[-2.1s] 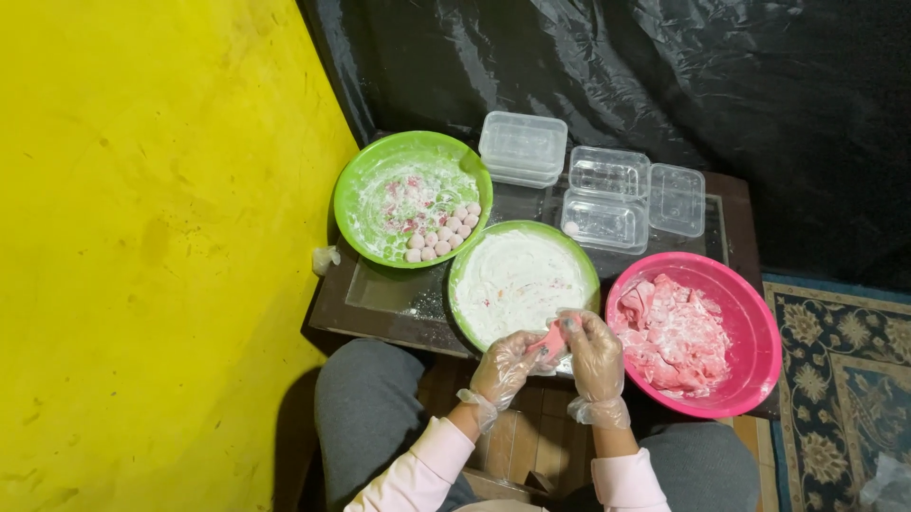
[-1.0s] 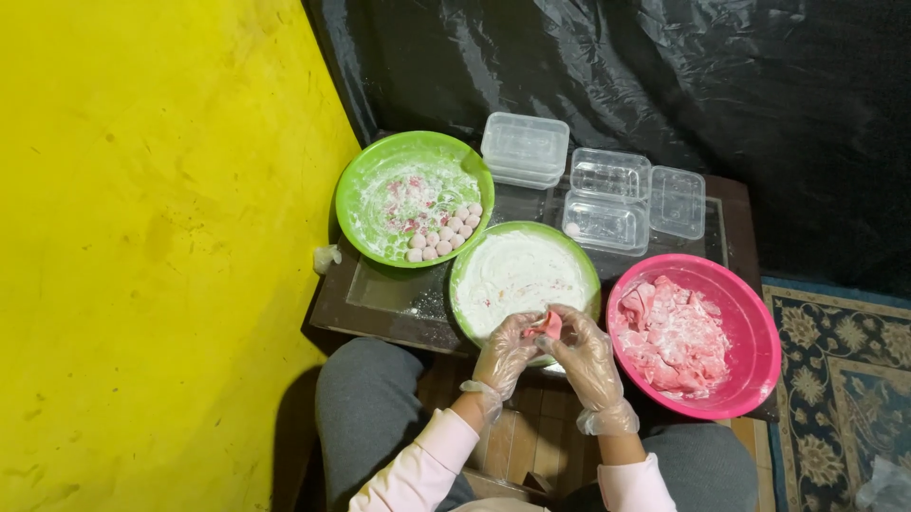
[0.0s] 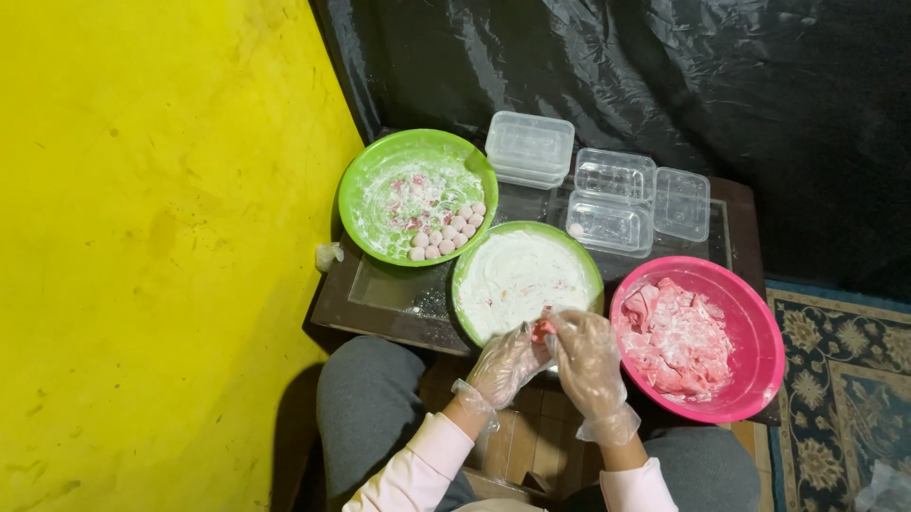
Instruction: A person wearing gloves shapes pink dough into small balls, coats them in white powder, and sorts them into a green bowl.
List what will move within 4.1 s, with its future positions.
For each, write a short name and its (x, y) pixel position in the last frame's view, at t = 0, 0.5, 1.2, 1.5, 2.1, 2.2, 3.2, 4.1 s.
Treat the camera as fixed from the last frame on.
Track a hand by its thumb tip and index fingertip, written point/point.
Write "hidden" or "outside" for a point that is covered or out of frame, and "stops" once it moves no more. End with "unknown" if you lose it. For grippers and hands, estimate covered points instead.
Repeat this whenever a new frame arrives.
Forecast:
left hand: (535, 327)/(547, 325) (536, 338)/(539, 325) (544, 353)/(552, 345) (539, 357)/(548, 334) (535, 340)/(544, 324) (535, 340)/(544, 327) (534, 361)/(545, 340) (541, 349)/(533, 327)
right hand: (548, 334)/(544, 313) (546, 346)/(562, 304) (574, 312)/(561, 320) (570, 307)/(559, 309) (549, 348)/(558, 305) (542, 347)/(556, 306) (580, 304)/(566, 307) (541, 355)/(545, 314)

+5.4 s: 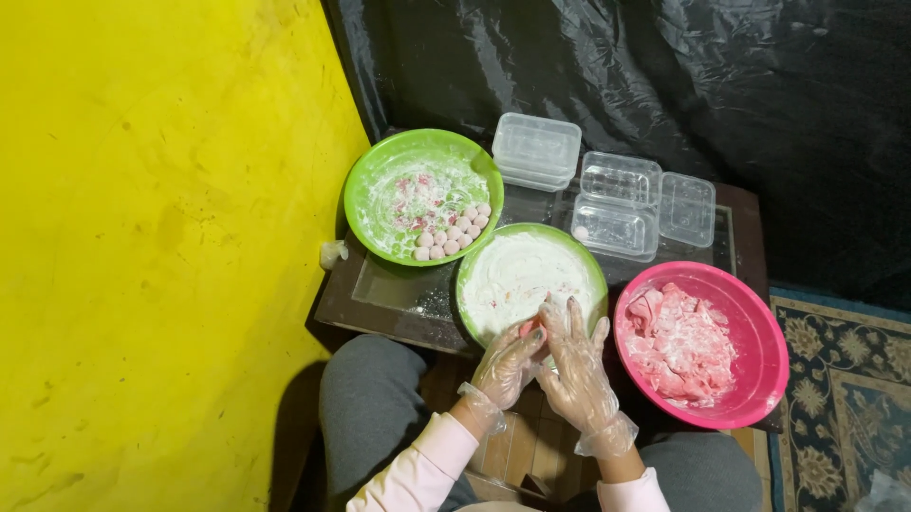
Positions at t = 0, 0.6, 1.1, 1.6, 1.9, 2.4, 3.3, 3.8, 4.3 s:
small piece of pink dough: (532, 329) (546, 324) (548, 336) (557, 351) (542, 335) (543, 336) (554, 349) (539, 320) (540, 339)
left hand: (538, 335)/(548, 322) (531, 335)/(544, 321) (547, 340)/(545, 338) (537, 374)/(555, 354) (533, 346)/(553, 320) (542, 348)/(550, 325) (534, 378)/(551, 343) (537, 340)/(547, 312) (542, 344)/(547, 325)
right hand: (536, 366)/(543, 309) (553, 352)/(569, 299) (545, 346)/(549, 323) (584, 316)/(569, 321) (555, 345)/(550, 314) (543, 349)/(554, 315) (583, 306)/(573, 319) (560, 365)/(544, 318) (549, 340)/(552, 327)

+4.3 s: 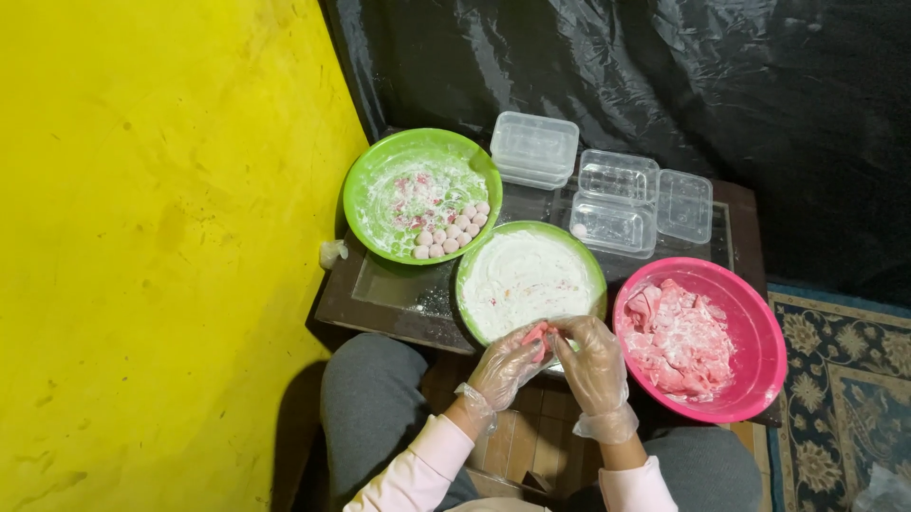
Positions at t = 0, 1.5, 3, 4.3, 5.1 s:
left hand: (539, 340)/(544, 322) (526, 335)/(537, 314) (482, 312)/(515, 296) (519, 322)/(519, 338) (486, 332)/(548, 319)
right hand: (546, 337)/(548, 324) (529, 354)/(545, 328) (538, 349)/(531, 331) (542, 337)/(537, 313) (490, 340)/(498, 298)

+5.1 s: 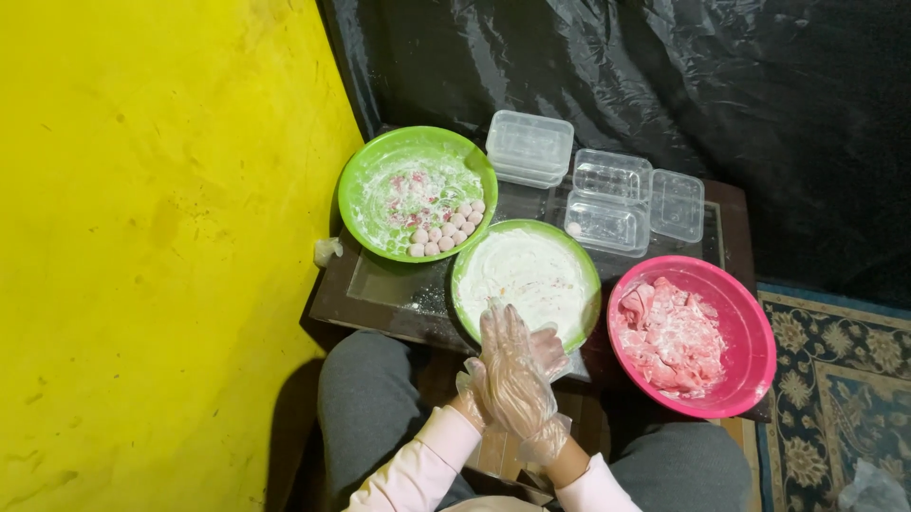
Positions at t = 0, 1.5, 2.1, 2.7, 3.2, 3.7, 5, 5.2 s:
left hand: (483, 330)/(544, 317) (455, 297)/(529, 293) (469, 310)/(536, 296) (482, 313)/(537, 300) (446, 312)/(526, 300) (441, 303)/(494, 272) (462, 324)/(489, 278) (456, 311)/(527, 288)
right hand: (487, 338)/(495, 296) (494, 358)/(512, 312) (493, 321)/(513, 278) (460, 365)/(475, 311) (499, 324)/(521, 282) (454, 362)/(465, 310) (466, 321)/(489, 275) (489, 308)/(514, 267)

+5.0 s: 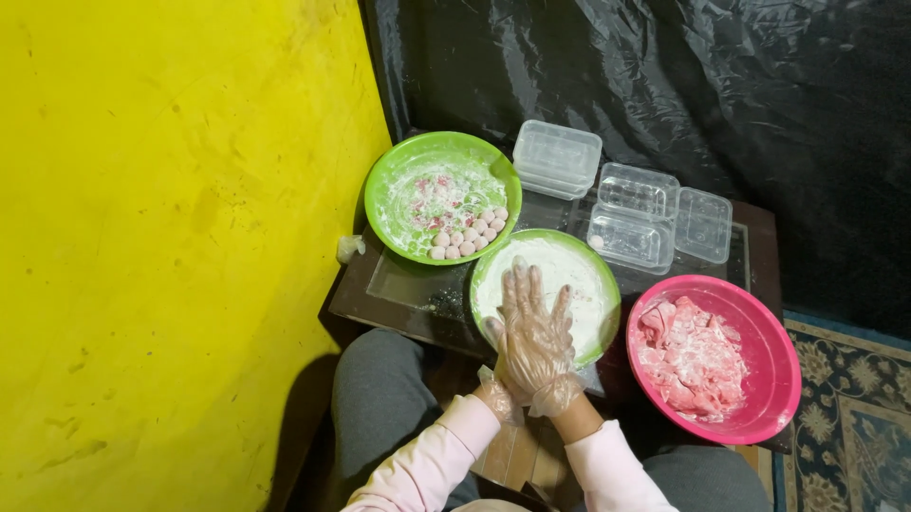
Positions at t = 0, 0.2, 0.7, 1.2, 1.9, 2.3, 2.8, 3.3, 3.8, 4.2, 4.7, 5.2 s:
left hand: (489, 321)/(517, 278) (482, 308)/(553, 290) (475, 301)/(522, 267) (481, 299)/(551, 287) (522, 324)/(519, 284) (476, 292)/(553, 288) (523, 308)/(530, 286) (488, 301)/(547, 292) (475, 332)/(492, 286) (537, 310)/(550, 302) (520, 289)/(517, 289) (525, 300)/(524, 292)
right hand: (492, 319)/(517, 275) (515, 308)/(541, 269) (477, 339)/(502, 289) (526, 302)/(551, 268) (483, 341)/(500, 289) (519, 312)/(544, 272) (468, 346)/(486, 293) (512, 307)/(535, 270) (509, 316)/(532, 278) (548, 286)/(565, 257) (542, 334)/(548, 328) (529, 340)/(529, 332)

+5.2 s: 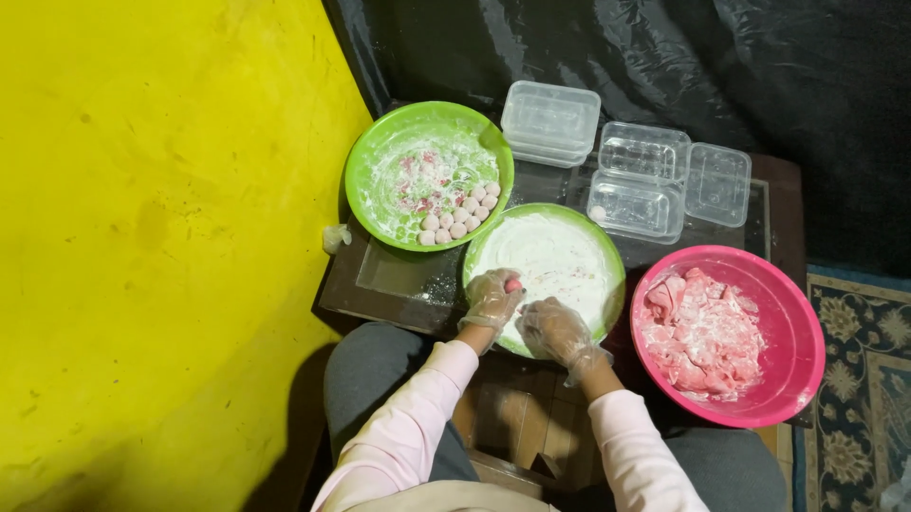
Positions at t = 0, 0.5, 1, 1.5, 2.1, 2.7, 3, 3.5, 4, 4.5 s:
small piece of pink dough: (512, 286) (525, 306) hidden hidden (529, 304) stops
left hand: (521, 291)/(520, 281) (523, 304)/(523, 293) (504, 308)/(509, 295) (506, 303)/(508, 293) (530, 311)/(531, 293) (525, 308)/(520, 296) (528, 301)/(525, 295) (526, 298)/(524, 294) (531, 296)/(527, 294) (530, 288)/(528, 296)
right hand: (525, 334)/(526, 324) (533, 338)/(531, 326) (533, 293)/(533, 281) (513, 339)/(499, 312) (537, 298)/(533, 299) (532, 329)/(540, 327) (539, 306)/(537, 296) (537, 302)/(537, 296) (534, 303)/(534, 296) (532, 309)/(536, 295)

